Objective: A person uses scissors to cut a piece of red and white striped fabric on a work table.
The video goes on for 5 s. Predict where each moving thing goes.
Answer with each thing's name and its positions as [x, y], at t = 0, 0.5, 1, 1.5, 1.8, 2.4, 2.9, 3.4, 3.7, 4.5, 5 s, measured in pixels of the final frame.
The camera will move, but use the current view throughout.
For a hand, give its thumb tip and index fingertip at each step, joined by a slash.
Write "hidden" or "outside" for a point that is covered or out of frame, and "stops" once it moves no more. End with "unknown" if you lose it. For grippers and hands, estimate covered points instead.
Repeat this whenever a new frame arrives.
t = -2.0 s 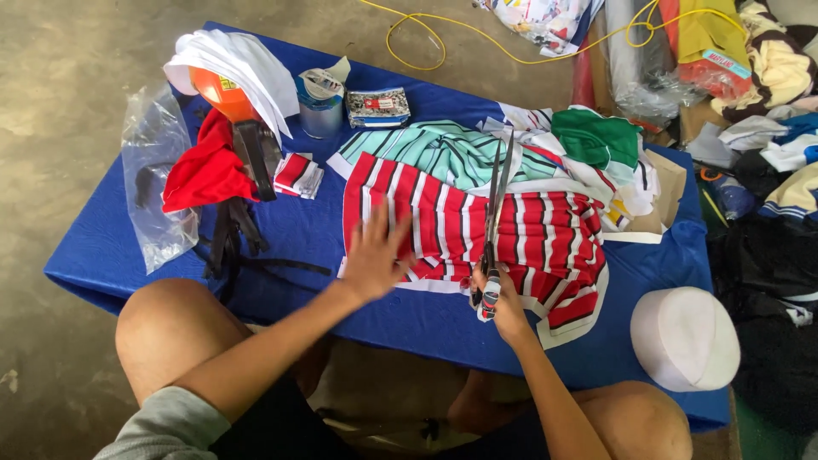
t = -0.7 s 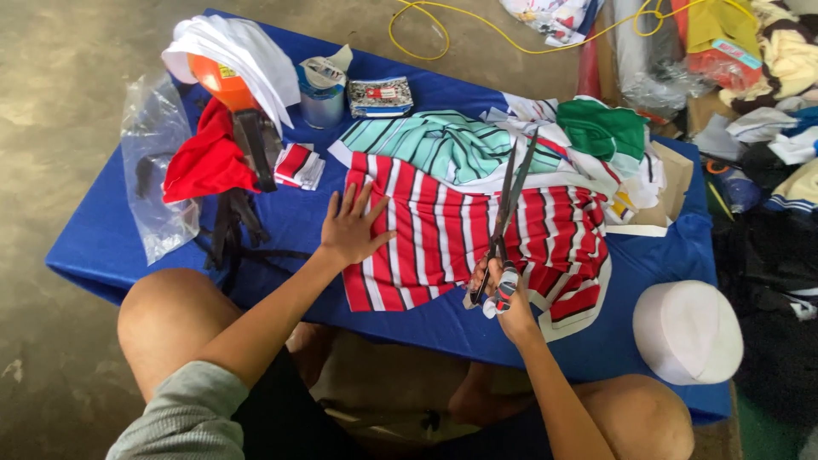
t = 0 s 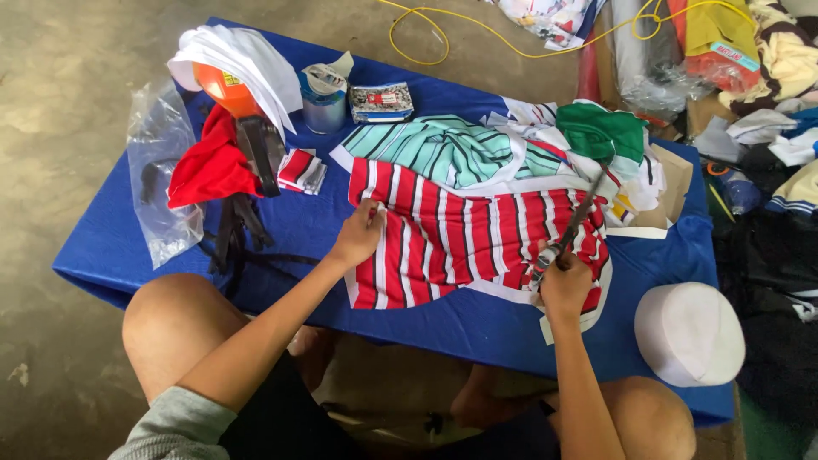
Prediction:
red and white striped fabric: [470, 239] [471, 237] [474, 238] [478, 237] [481, 235] [475, 247] [465, 257] [460, 252] [493, 202] [479, 213] [475, 218]
left hand: [385, 212]/[385, 210] [393, 238]/[388, 200] [417, 259]/[421, 214] [422, 248]/[429, 216] [413, 221]/[390, 181] [384, 190]/[358, 169] [377, 203]/[366, 206] [380, 161]/[375, 150] [414, 74]/[379, 44] [364, 270]/[356, 265] [376, 288]/[364, 278]
right hand: [540, 253]/[544, 257] [558, 261]/[560, 267] [447, 310]/[455, 312] [431, 300]/[445, 263] [431, 297]/[431, 275] [443, 315]/[449, 342] [427, 338]/[420, 293] [430, 297]/[431, 296] [447, 279]/[462, 242] [469, 280]/[476, 288] [477, 274]/[504, 263]

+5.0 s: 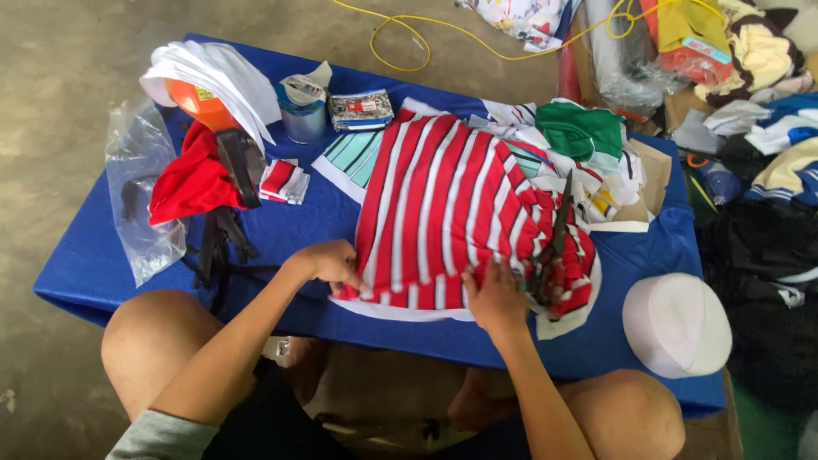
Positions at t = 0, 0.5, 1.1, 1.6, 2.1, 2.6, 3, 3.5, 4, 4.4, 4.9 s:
large black tailor scissors: [556, 243] [565, 239] [563, 242] [506, 233] [517, 232] [486, 225] [471, 235] [410, 320] [388, 343] [380, 349] [390, 334]
left hand: [364, 291]/[352, 281] [407, 276]/[397, 242] [381, 238]/[367, 200] [415, 285]/[419, 249] [397, 250]/[392, 213] [409, 267]/[405, 227] [386, 253]/[354, 222] [368, 263]/[344, 239] [345, 245]/[346, 250] [363, 236]/[362, 243] [381, 259]/[374, 267]
right hand: [464, 273]/[492, 262] [539, 265]/[567, 267] [553, 275]/[550, 287] [473, 274]/[470, 277] [456, 252]/[465, 258] [447, 257]/[448, 261] [447, 288]/[437, 285] [415, 354]/[413, 370] [406, 397]/[398, 415] [404, 409]/[388, 427] [392, 390]/[397, 400]

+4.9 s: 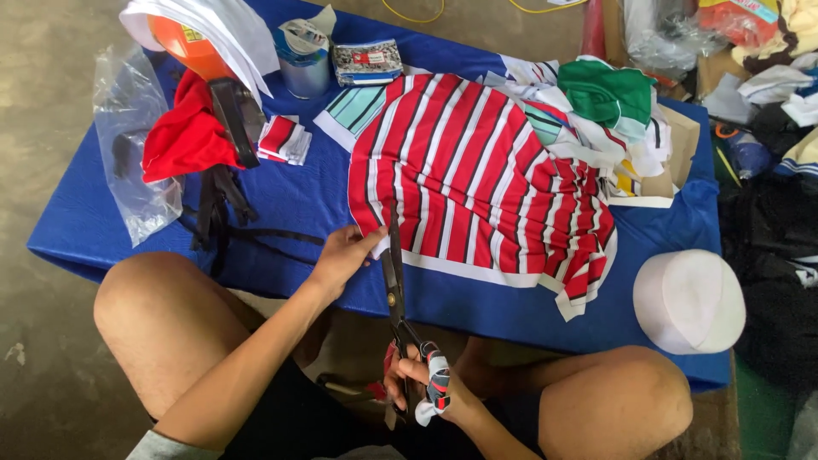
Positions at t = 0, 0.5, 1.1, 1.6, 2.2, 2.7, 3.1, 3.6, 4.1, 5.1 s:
left hand: [386, 229]/[379, 236] [383, 228]/[371, 228] [386, 227]/[365, 230] [389, 229]/[368, 235] [390, 230]/[383, 229] [391, 230]/[381, 229] [391, 231]/[381, 230] [392, 230]/[382, 228] [393, 229]/[382, 229] [380, 194]/[380, 215]
right hand: [396, 362]/[400, 371] [398, 361]/[420, 367] [408, 363]/[408, 373] [394, 354]/[411, 369] [393, 356]/[414, 374] [413, 357]/[409, 375] [408, 349]/[411, 377] [412, 351]/[412, 375] [396, 339]/[412, 375] [392, 350]/[407, 379]

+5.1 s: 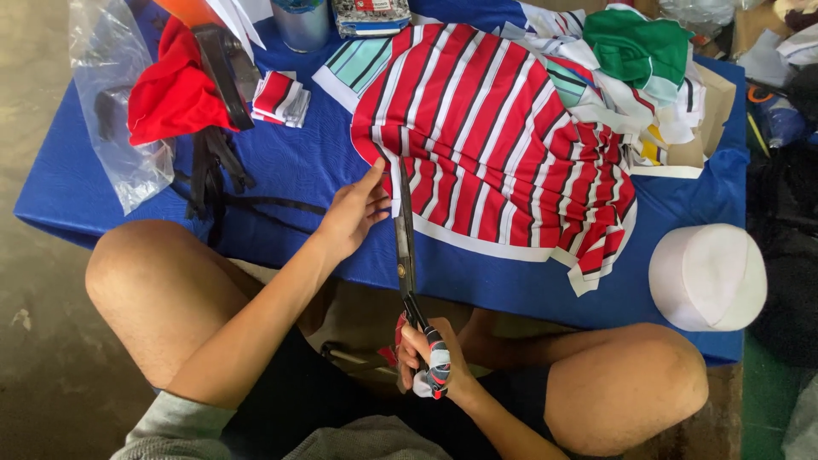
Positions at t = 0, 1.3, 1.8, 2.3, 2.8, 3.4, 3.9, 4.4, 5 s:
left hand: [384, 162]/[385, 185] [396, 195]/[373, 167] [397, 195]/[373, 164] [402, 200]/[378, 168] [403, 200]/[379, 167] [402, 201]/[378, 169] [402, 200]/[380, 168] [403, 199]/[379, 167] [380, 164]/[388, 179]
right hand: [398, 327]/[413, 356] [431, 326]/[420, 353] [431, 333]/[421, 355] [432, 330]/[424, 353] [427, 325]/[423, 352] [420, 323]/[422, 351] [415, 321]/[422, 351] [415, 317]/[422, 351] [411, 328]/[416, 356]

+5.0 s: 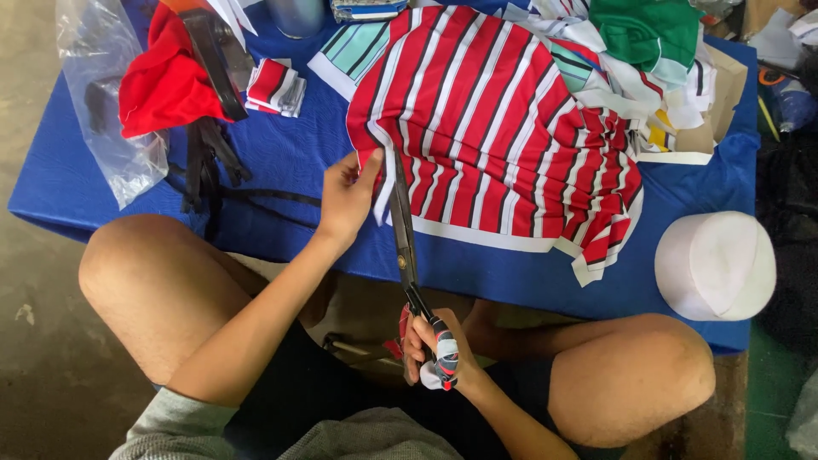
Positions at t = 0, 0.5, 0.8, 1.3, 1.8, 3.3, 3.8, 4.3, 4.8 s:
left hand: [379, 152]/[387, 168] [375, 168]/[383, 156] [373, 173]/[384, 165] [376, 174]/[386, 168] stops
right hand: [412, 320]/[416, 347] [428, 320]/[421, 350] [425, 316]/[419, 347] [423, 314]/[419, 344] [420, 316]/[420, 345] [431, 324]/[418, 345] [426, 316]/[418, 339] [424, 315]/[419, 338] [420, 315]/[418, 337]

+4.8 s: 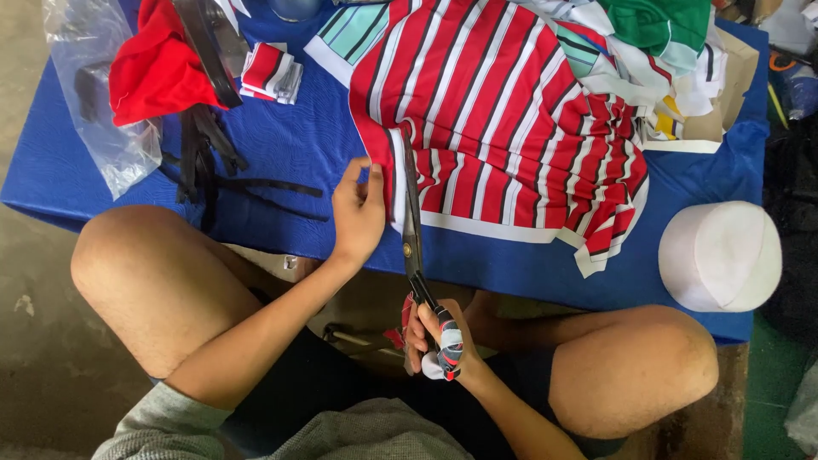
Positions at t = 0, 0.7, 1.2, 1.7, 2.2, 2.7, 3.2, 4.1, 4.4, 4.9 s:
left hand: [374, 170]/[386, 167] [383, 154]/[379, 177] [377, 157]/[378, 138] [381, 171]/[387, 175] [383, 176]/[385, 184] [381, 173]/[385, 182] [384, 173]/[386, 182] [385, 174]/[387, 184] [386, 176]/[386, 185] [378, 137]/[368, 175]
right hand: [419, 308]/[417, 330] [420, 314]/[418, 339] [437, 320]/[421, 341] [437, 305]/[415, 336] [435, 303]/[414, 332] [430, 304]/[416, 331] [423, 311]/[421, 338] [415, 307]/[420, 338] stops

